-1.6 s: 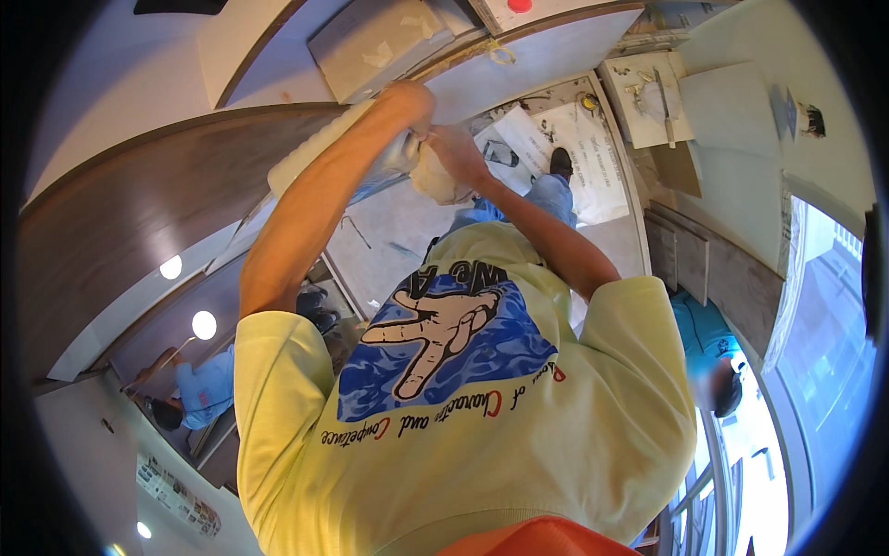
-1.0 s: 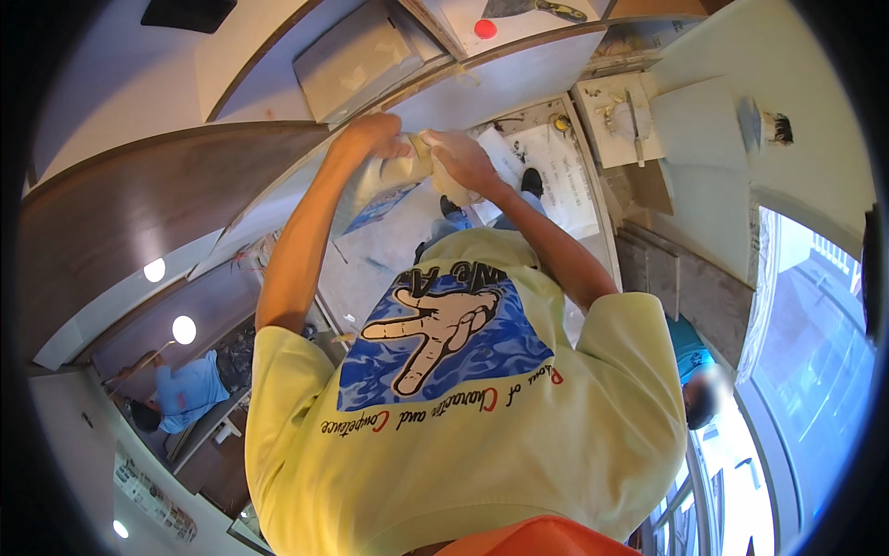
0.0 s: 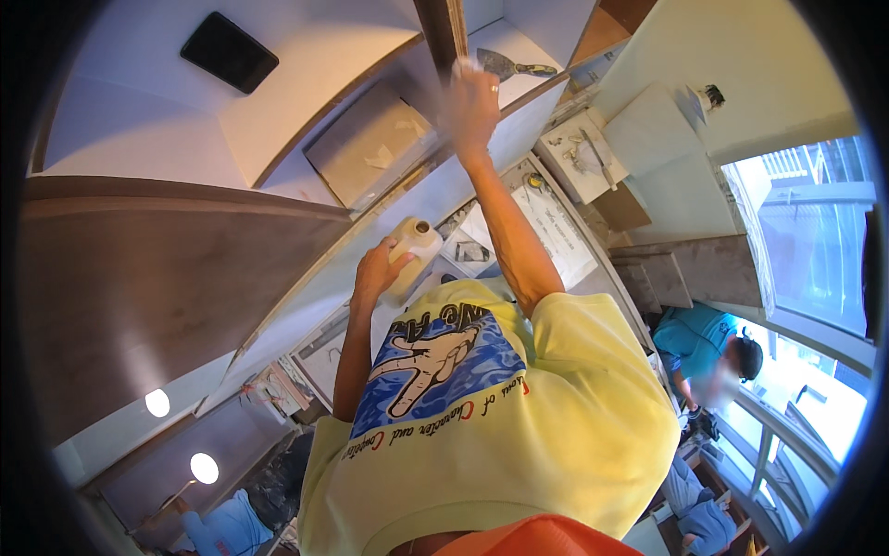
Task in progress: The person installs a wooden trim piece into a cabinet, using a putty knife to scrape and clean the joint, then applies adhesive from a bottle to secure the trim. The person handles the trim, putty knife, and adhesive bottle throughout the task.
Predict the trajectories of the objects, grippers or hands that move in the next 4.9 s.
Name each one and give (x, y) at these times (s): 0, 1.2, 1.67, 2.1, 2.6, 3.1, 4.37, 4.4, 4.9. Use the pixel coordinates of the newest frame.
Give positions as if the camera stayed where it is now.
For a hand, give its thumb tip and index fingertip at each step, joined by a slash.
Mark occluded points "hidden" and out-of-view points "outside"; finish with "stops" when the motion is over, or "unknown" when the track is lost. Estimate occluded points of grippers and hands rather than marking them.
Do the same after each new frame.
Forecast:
translucent plastic jug: (410, 254) (418, 240) (424, 245) (430, 247) (436, 251) (434, 251) (429, 255) stops
white rag: (456, 100) (460, 45) (454, 46) (454, 34) (448, 48) (454, 75) (458, 104) (465, 117) (475, 141)
left hand: (412, 257)/(393, 243) (418, 241)/(401, 231) (423, 249)/(405, 236) (430, 250)/(411, 238) (437, 255)/(418, 243) (436, 257)/(416, 247) (431, 261)/(411, 248) stops
right hand: (461, 87)/(465, 75) (471, 31)/(476, 15) (465, 22)/(472, 8) (465, 7)/outside (456, 21)/(459, 6) (461, 43)/(463, 29) (469, 71)/(470, 61) (471, 78)/(472, 68) (472, 96)/(474, 88)

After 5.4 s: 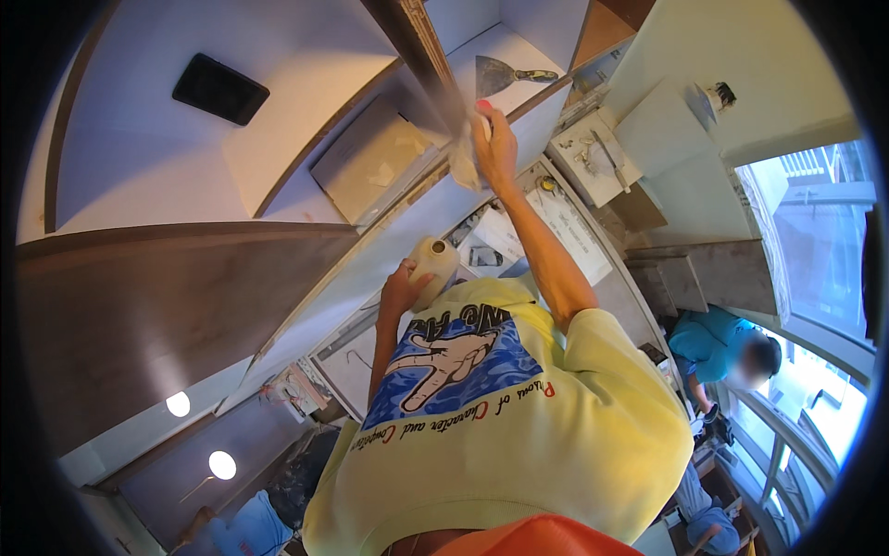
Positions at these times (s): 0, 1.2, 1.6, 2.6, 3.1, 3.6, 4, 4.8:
white rag: (465, 153) (437, 143) (435, 150) (441, 169) (440, 188) (446, 178) (442, 165) (452, 192)
right hand: (469, 114)/(474, 105) (456, 121)/(462, 111) (457, 126)/(465, 118) (459, 152)/(462, 150) (466, 151)/(467, 152) (474, 149)/(469, 150) (464, 138)/(471, 134) (457, 155)/(480, 137)

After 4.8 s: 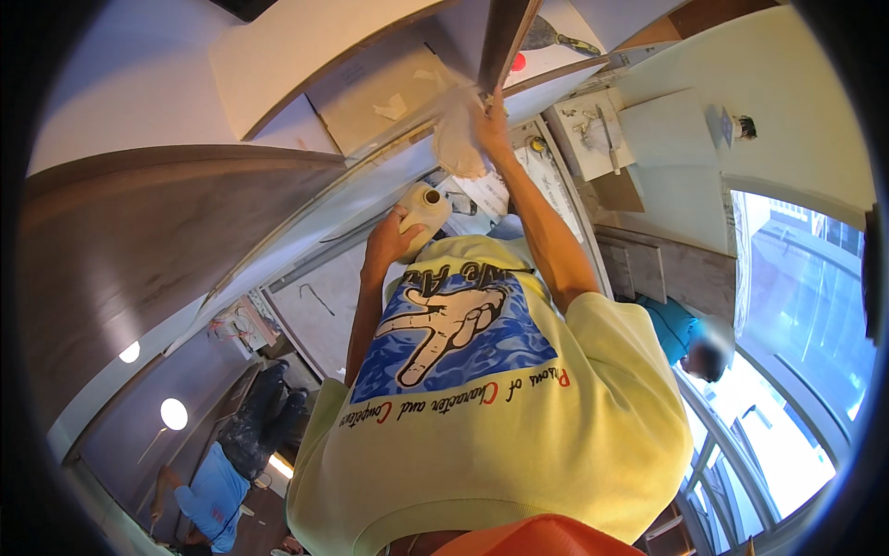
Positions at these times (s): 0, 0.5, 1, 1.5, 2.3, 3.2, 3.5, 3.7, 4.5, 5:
translucent plastic jug: (421, 217) (404, 229) (406, 228) (421, 230) (416, 231) (416, 221) (413, 223) (413, 224) (412, 219) (410, 217)
white rag: (460, 139) (467, 100) (476, 91) (478, 101) (483, 86) (493, 117) (486, 95) (498, 115) (501, 46) (520, 13)
left hand: (422, 228)/(405, 215) (403, 238)/(387, 223) (406, 239)/(390, 223) (422, 239)/(403, 223) (413, 238)/(394, 223) (415, 228)/(398, 213) (412, 231)/(393, 216) (413, 236)/(394, 220) (412, 229)/(394, 215) (410, 227)/(391, 213)
right hand: (476, 102)/(502, 88) (514, 71)/(515, 72) (514, 67)/(519, 64) (511, 72)/(516, 67) (516, 59)/(525, 52) (507, 85)/(508, 74) (502, 75)/(507, 62) (512, 86)/(515, 74) (512, 23)/(532, 3) (539, 6)/outside

